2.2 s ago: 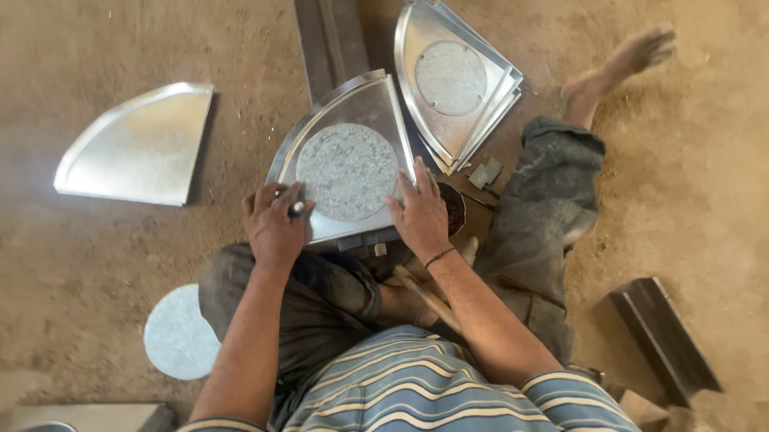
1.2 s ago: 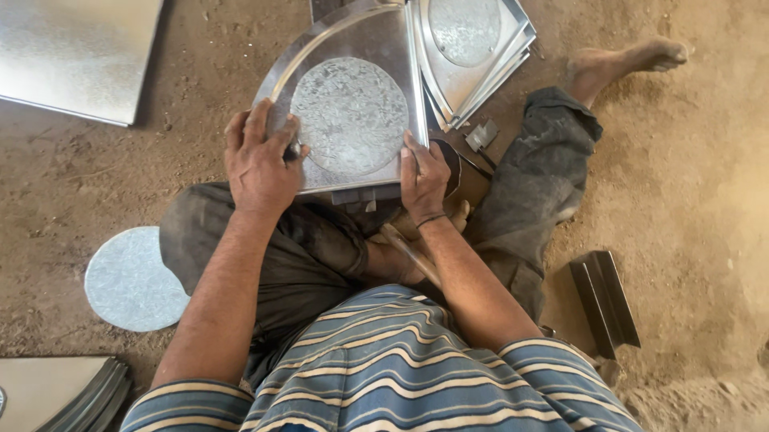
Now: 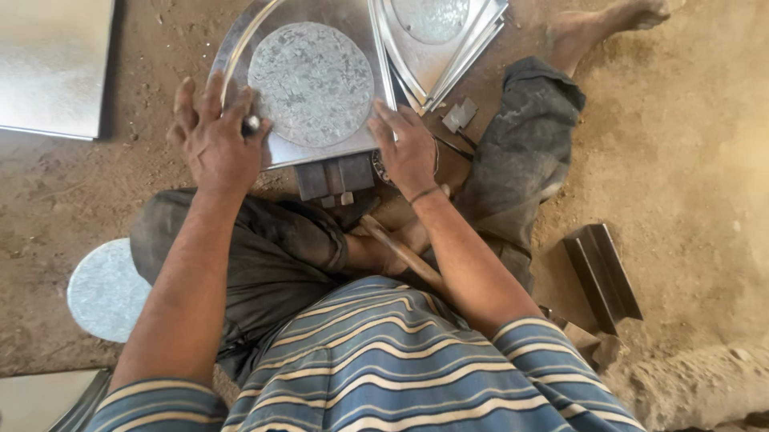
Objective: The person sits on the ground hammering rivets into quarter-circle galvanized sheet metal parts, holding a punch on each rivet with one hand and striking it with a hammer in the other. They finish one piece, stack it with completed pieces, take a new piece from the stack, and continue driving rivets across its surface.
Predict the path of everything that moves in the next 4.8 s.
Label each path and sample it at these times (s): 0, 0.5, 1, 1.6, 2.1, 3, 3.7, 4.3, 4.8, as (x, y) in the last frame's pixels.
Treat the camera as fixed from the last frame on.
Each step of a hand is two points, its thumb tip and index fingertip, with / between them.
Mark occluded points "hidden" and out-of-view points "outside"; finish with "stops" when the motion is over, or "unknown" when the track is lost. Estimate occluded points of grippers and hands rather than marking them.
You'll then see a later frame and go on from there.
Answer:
steel punch: (250, 124) (287, 223) (294, 214) (293, 213) (290, 211) (281, 195) (293, 137) (294, 113) (308, 137)
left hand: (267, 129)/(247, 97) (301, 214)/(291, 215) (310, 204)/(294, 208) (308, 205)/(294, 201) (306, 204)/(291, 194) (311, 198)/(290, 165) (279, 165)/(303, 140) (281, 144)/(309, 127) (292, 164)/(320, 138)
right hand: (382, 122)/(386, 106) (423, 157)/(425, 155) (400, 139)/(399, 138) (394, 146)/(390, 132) (402, 145)/(395, 141) (390, 150)/(391, 147) (401, 167)/(396, 165) (346, 149)/(344, 136) (383, 142)/(381, 145)

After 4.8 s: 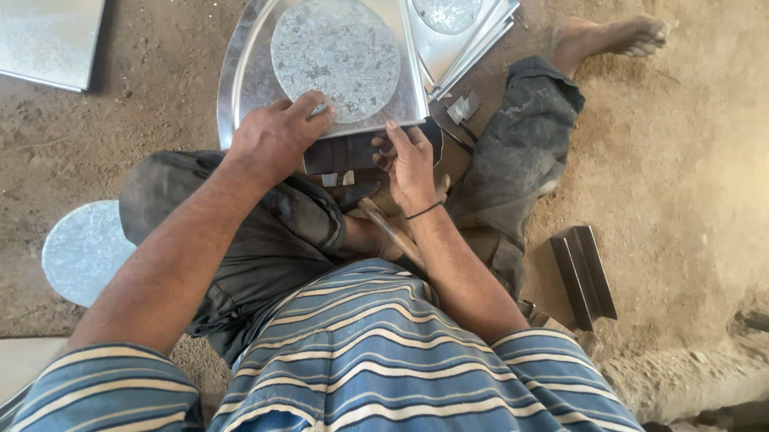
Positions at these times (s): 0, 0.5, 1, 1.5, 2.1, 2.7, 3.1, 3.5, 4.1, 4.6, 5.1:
steel punch: (318, 109) (321, 109) (323, 109) (321, 109) (323, 111) (323, 112) (293, 127) (277, 86) (354, 87) (355, 103) (322, 65)
wooden-handled hammer: (389, 229) (389, 229) (389, 229) (404, 220) (396, 149) (393, 160) (391, 153) (401, 163) (440, 203) (652, 267) (429, 200)
left hand: (299, 136)/(330, 111) (299, 148)/(331, 113) (297, 146)/(333, 112) (299, 140)/(330, 112) (299, 146)/(328, 114) (299, 147)/(329, 115) (293, 136)/(304, 111) (284, 95)/(289, 77) (371, 105)/(369, 85) (368, 119)/(364, 100) (347, 82)/(339, 64)
right hand: (392, 124)/(389, 127) (392, 124)/(391, 130) (385, 150)/(385, 156) (411, 249)/(418, 245) (393, 169)/(399, 181) (391, 174)/(400, 175) (391, 170)/(403, 173) (397, 178)/(403, 190) (431, 221)/(432, 225) (758, 253)/(686, 247) (431, 224)/(427, 231)

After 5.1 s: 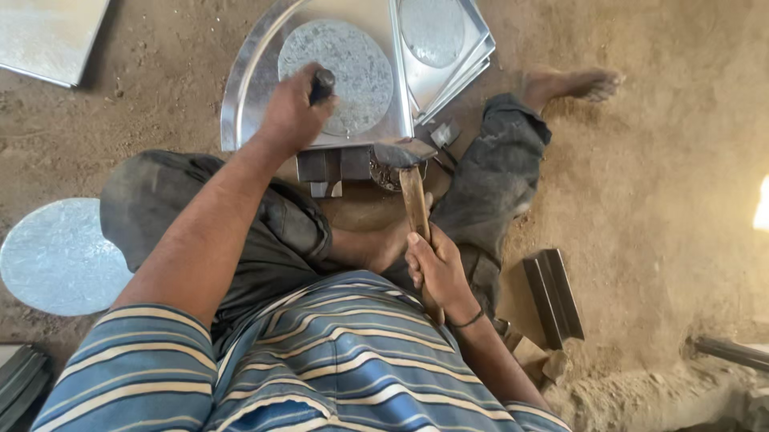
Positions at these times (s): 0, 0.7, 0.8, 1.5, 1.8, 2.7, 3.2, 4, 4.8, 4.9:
steel punch: (322, 83) (312, 117) (311, 116) (315, 112) stops
wooden-handled hammer: (416, 211) (395, 184) (394, 184) (649, 267) (392, 186) (630, 233) (597, 198) (422, 152) (381, 183) (405, 169)
left hand: (344, 100)/(337, 83) (327, 134)/(328, 91) (327, 133)/(328, 90) (319, 128)/(324, 91) (320, 122)/(327, 85) (320, 127)/(327, 90) (320, 124)/(327, 91) (321, 129)/(328, 92) (322, 122)/(328, 90) (321, 133)/(327, 94)
right hand: (416, 235)/(412, 243) (389, 200)/(389, 211) (389, 201)/(388, 211) (536, 250)/(497, 221) (387, 200)/(384, 220) (542, 228)/(513, 225) (515, 219)/(481, 204) (425, 178)/(417, 195) (381, 207)/(379, 226) (414, 197)/(399, 218)

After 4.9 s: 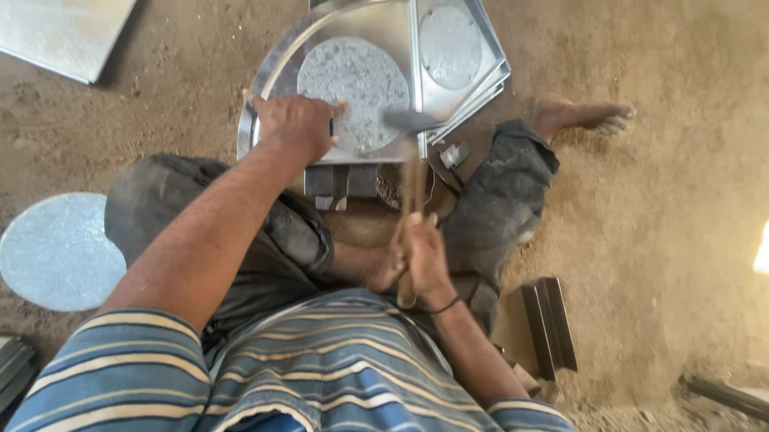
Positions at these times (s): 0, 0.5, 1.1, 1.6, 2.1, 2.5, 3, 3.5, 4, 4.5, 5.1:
quarter-circle metal sheet with round disc: (345, 88) (344, 90) (344, 87) (346, 86) (347, 85) (342, 91) (344, 85) (346, 87) (347, 72) (349, 62) (356, 65)
steel punch: (332, 126) (333, 128) (332, 125) (327, 125) (328, 125) (328, 125) (326, 124) (328, 123) (329, 106) (329, 98) (369, 110)
wooden-handled hammer: (412, 190) (477, 154) (400, 191) (409, 201) (456, 176) (424, 172) (401, 206) (406, 189) (477, 194) (459, 201) (549, 195)
left hand: (332, 148)/(341, 110) (332, 139)/(341, 108) (330, 140)/(341, 109) (330, 138)/(336, 106) (331, 138)/(341, 104) (332, 133)/(339, 106) (328, 136)/(331, 109) (326, 137)/(334, 109) (328, 121)/(323, 98) (332, 115)/(339, 87) (380, 122)/(381, 103)
right hand: (419, 218)/(402, 237) (466, 215)/(442, 232) (399, 221)/(402, 237) (413, 227)/(403, 245) (452, 212)/(431, 232) (436, 225)/(428, 232) (404, 236)/(409, 227) (410, 223)/(404, 244) (442, 218)/(435, 216) (398, 175)/(408, 185) (529, 237)/(512, 236)

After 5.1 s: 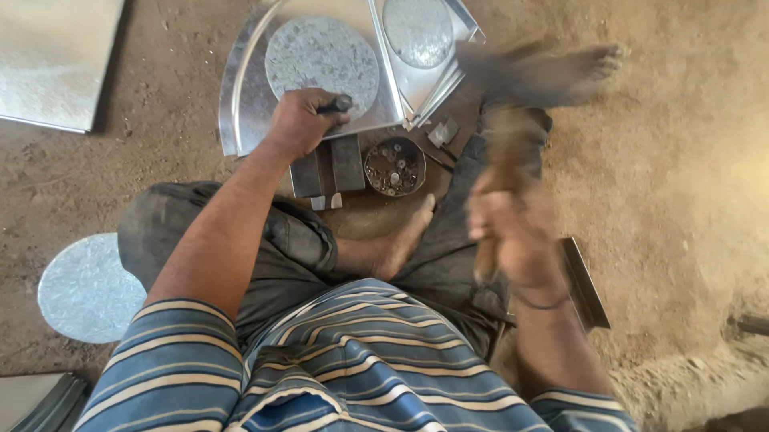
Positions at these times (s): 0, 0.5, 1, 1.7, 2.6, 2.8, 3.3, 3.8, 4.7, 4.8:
steel punch: (339, 104) (331, 93) (332, 92) (298, 68) (302, 69) (300, 69) (324, 78) (338, 106) (311, 77) (313, 77)
wooden-handled hammer: (511, 150) (424, 146) (433, 148) (460, 148) (386, 167) (391, 165) (401, 152) (411, 154) (425, 123) (401, 147)
left hand: (352, 114)/(349, 96) (346, 104)/(345, 87) (347, 105)/(348, 85) (311, 68)/(312, 63) (316, 69)/(317, 62) (315, 66)/(316, 59) (341, 84)/(339, 73) (345, 117)/(342, 99) (322, 99)/(303, 79) (321, 98)/(298, 76)
right hand: (498, 195)/(484, 198) (432, 176)/(427, 192) (430, 176)/(432, 190) (431, 172)/(417, 189) (386, 185)/(386, 207) (389, 176)/(392, 201) (402, 163)/(402, 185) (408, 176)/(405, 188) (417, 165)/(415, 166) (396, 172)/(406, 172)

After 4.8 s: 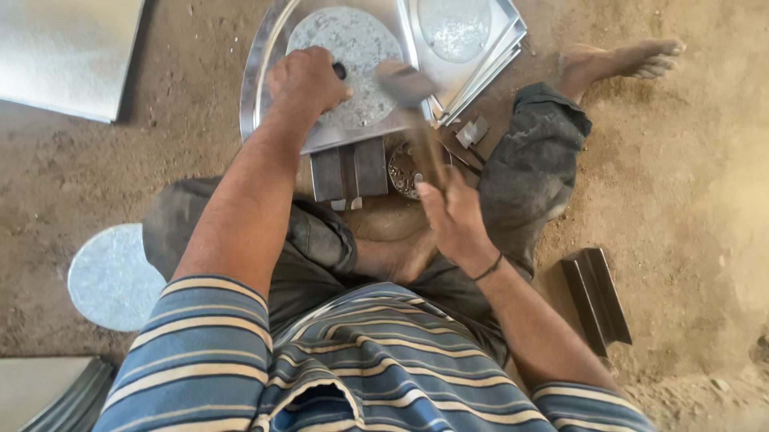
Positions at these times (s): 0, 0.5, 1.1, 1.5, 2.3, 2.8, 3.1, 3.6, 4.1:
quarter-circle metal sheet with round disc: (338, 65) (339, 62) (340, 64) (342, 61) (347, 69) (351, 81) (353, 83) (350, 100) (355, 110)
steel punch: (339, 71) (343, 72) (342, 72) (340, 71) (353, 102) (360, 127) (361, 130) (312, 107) (332, 191)
wooden-handled hammer: (428, 150) (398, 157) (412, 164) (413, 177) (402, 251) (416, 263) stops
left hand: (347, 94)/(324, 69) (352, 98)/(327, 69) (349, 96)/(327, 71) (352, 93)/(332, 72) (373, 117)/(342, 106) (370, 129)/(350, 127) (370, 132)/(351, 131) (339, 103)/(314, 108) (323, 187)/(341, 180)
right hand: (422, 182)/(433, 181) (407, 193)/(420, 202) (420, 187)/(419, 199) (412, 203)/(413, 215) (424, 283)/(428, 270) (414, 176)/(415, 171) (403, 174)/(399, 160) (452, 186)/(449, 186) (446, 185)/(451, 186)

